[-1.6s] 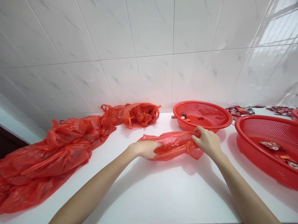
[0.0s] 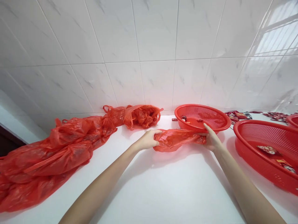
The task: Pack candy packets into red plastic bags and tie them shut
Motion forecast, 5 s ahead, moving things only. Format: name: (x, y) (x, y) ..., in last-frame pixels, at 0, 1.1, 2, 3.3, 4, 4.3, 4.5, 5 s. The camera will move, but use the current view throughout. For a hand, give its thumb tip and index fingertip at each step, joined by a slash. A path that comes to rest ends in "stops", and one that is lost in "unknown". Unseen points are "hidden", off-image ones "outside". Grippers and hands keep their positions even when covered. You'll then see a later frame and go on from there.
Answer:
red plastic bag: (177, 139) (174, 142) (180, 143) (174, 138) (157, 137) (154, 138) (153, 136) (168, 142)
red plastic colander basket: (203, 118) (192, 99) (201, 93) (211, 121) stops
candy packets: (190, 119) (180, 125) hidden hidden hidden hidden hidden hidden
left hand: (157, 144)/(166, 133) (158, 141)/(167, 132) (158, 142)/(164, 130) (148, 136)/(155, 126) (128, 114)/(139, 110) (120, 113)/(129, 108) (126, 108)/(129, 101) (184, 120)/(178, 97)
right hand: (201, 125)/(194, 129) (202, 131)/(203, 130) (203, 128)/(208, 131) (196, 132)/(194, 130) (189, 116)/(186, 117) (186, 109)/(185, 106) (187, 107)/(186, 101) (179, 118)/(177, 100)

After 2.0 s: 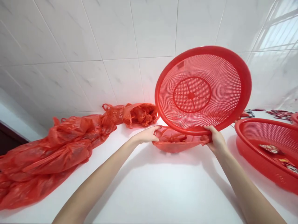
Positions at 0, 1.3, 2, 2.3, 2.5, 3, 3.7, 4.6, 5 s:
red plastic bag: (179, 142) (173, 137) (155, 136) (152, 138) (151, 135) (165, 142) (171, 144) (167, 131) (169, 134)
red plastic colander basket: (201, 91) (210, 119) stops
left hand: (157, 141)/(163, 128) (146, 135)/(154, 124) (124, 113)/(136, 109) (117, 112)/(126, 107) (122, 107)/(126, 99) (182, 119)/(177, 95) (179, 108)/(179, 98) (148, 103)/(150, 95) (144, 96)/(144, 95)
right hand: (203, 127)/(208, 130) (195, 131)/(193, 129) (188, 115)/(185, 115) (185, 107)/(184, 104) (186, 105)/(185, 99) (176, 117)/(174, 98) (185, 106)/(189, 94) (179, 102)/(178, 111) (186, 102)/(185, 107)

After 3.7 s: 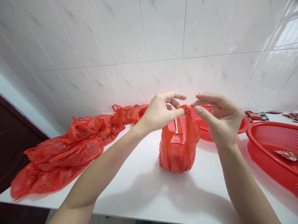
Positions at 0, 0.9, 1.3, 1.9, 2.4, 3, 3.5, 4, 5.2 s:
red plastic bag: (179, 143) (175, 132) (177, 134) (176, 138) (172, 141) (172, 146) (169, 140) (177, 147) (174, 151)
left hand: (187, 109)/(187, 100) (157, 104)/(159, 97) (154, 98)/(153, 97) (171, 140)/(158, 109) (165, 127)/(164, 133) (159, 127)/(157, 128) (164, 121)/(163, 124) (172, 123)/(171, 124) (171, 126)/(168, 134)
right hand: (193, 108)/(197, 96) (186, 103)/(186, 112) (193, 103)/(192, 108) unknown

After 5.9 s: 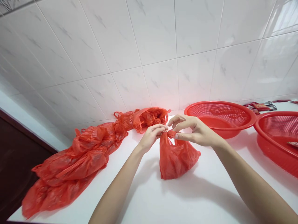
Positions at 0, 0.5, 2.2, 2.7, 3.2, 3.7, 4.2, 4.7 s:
red plastic bag: (177, 157) (174, 152) (68, 118) (62, 129) (57, 139) (53, 146) hidden hidden
left hand: (167, 129)/(167, 130) (160, 132)/(157, 130) (84, 112)/(79, 113) unknown
right hand: (173, 138)/(173, 140) (186, 148)/(186, 150) (185, 119)/(186, 124) (177, 127)/(181, 131) (178, 172)/(170, 161) (178, 211)/(161, 189) (179, 211)/(163, 191) (181, 219)/(164, 196)

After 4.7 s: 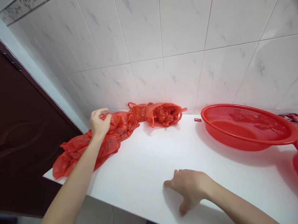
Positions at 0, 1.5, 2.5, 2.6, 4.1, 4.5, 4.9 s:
red bag stuffed with spare bags: (163, 114) (170, 120) (171, 121) (172, 122) (174, 119) (172, 118) (171, 119)
left hand: (109, 115)/(109, 110) (164, 124)/(165, 124) (166, 132)/(172, 126) (166, 133)/(174, 129) (172, 125)/(178, 126) (170, 124)/(175, 122) (168, 123)/(173, 120)
right hand: (186, 220)/(170, 192) (176, 141)/(172, 126) (180, 141)/(174, 141) (178, 145)/(172, 144) (180, 128)/(178, 134) (185, 127)/(184, 134) (195, 127)/(194, 136)

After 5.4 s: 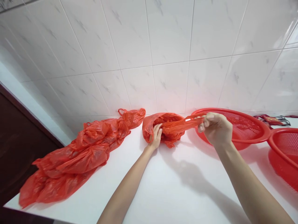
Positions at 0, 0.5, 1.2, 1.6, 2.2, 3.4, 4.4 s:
red bag stuffed with spare bags: (161, 126) (161, 126) (167, 124) (164, 120) (169, 116) stops
red plastic bag: (182, 125) (188, 126) (186, 126) (195, 112) (202, 101) (183, 127) (187, 128)
crumpled red plastic bag: hidden (177, 146) (177, 146) (177, 146) (186, 146) (171, 143) (171, 143)
left hand: (160, 129)/(163, 124) (163, 133)/(161, 126) (169, 140)/(168, 127) (166, 132)/(165, 124) (180, 149)/(184, 141) (169, 118)/(165, 113) (167, 121)/(166, 114)
right hand: (207, 118)/(209, 126) (201, 114)/(199, 113) (188, 122)/(186, 124) (202, 108)/(201, 107) (214, 101)/(205, 102) (187, 124)/(185, 123) (203, 104)/(204, 117)

